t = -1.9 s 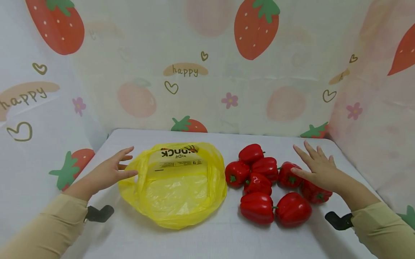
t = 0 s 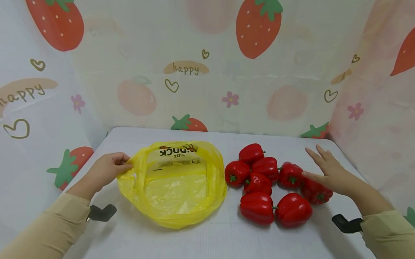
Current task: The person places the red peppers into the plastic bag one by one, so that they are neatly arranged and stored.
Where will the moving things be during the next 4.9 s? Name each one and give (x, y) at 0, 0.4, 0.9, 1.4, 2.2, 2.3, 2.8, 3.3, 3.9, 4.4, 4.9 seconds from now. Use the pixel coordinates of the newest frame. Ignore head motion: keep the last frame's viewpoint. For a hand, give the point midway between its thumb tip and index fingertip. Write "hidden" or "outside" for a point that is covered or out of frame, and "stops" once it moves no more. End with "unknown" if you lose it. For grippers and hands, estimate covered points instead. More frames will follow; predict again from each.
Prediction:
red bell pepper: (316, 189) (316, 189) (316, 189) (316, 188) (316, 189) (316, 188) (317, 187) (319, 181) (318, 179) (318, 179) (320, 176)
right hand: (296, 159) (302, 166) (304, 179) (305, 185) (305, 185) (305, 185) (307, 180) (310, 171) stops

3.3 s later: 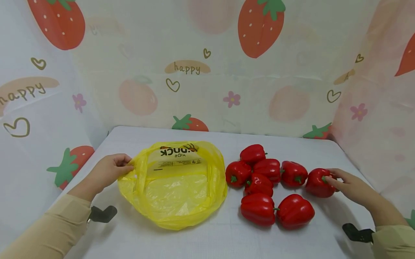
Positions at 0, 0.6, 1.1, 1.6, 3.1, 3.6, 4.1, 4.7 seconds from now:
red bell pepper: (321, 183) (321, 181) (321, 180) (322, 178) (298, 139) (274, 132) (248, 135) (220, 141)
right hand: (313, 172) (312, 175) (313, 177) (314, 175) (292, 138) (270, 132) (244, 136) (219, 140)

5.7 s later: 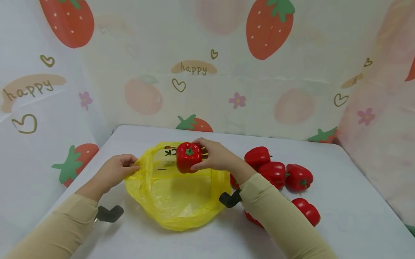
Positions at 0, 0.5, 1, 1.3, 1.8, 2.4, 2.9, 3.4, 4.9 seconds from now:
red bell pepper: (189, 158) (177, 163) (169, 164) (167, 168) (165, 167) (163, 167) (162, 165) stops
right hand: (190, 155) (178, 159) (172, 160) (169, 163) (168, 162) (167, 163) (166, 161) (165, 159) (176, 161)

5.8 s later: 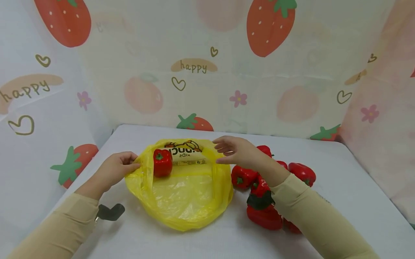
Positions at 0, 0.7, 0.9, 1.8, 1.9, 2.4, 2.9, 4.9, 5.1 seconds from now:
right hand: (211, 151) (247, 146) (257, 147) (288, 155) (290, 157) (290, 170) (292, 172) (290, 166) (291, 165)

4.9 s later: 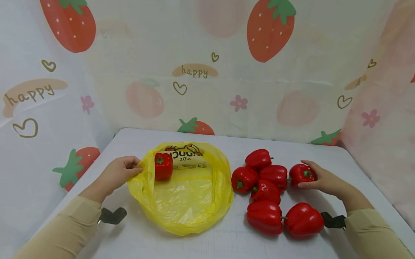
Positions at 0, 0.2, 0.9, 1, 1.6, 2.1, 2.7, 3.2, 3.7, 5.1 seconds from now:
red bell pepper: (302, 176) (302, 175) (302, 174) (302, 174) (305, 166) (298, 151) (270, 143) (248, 142) (224, 144) (184, 164)
right hand: (290, 170) (291, 169) (295, 170) (295, 170) (299, 162) (292, 148) (266, 142) (245, 141) (224, 143) (186, 159)

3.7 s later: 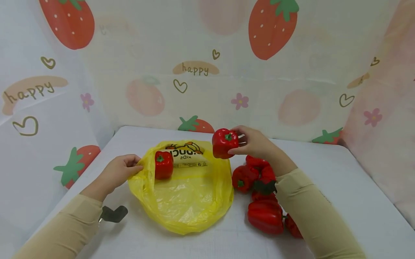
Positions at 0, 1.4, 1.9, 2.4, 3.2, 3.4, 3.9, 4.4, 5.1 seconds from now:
red bell pepper: (225, 143) (184, 163) stops
right hand: (225, 142) (186, 157) (186, 155) (184, 156) (186, 155) (187, 155) (196, 154) (214, 147) (247, 152)

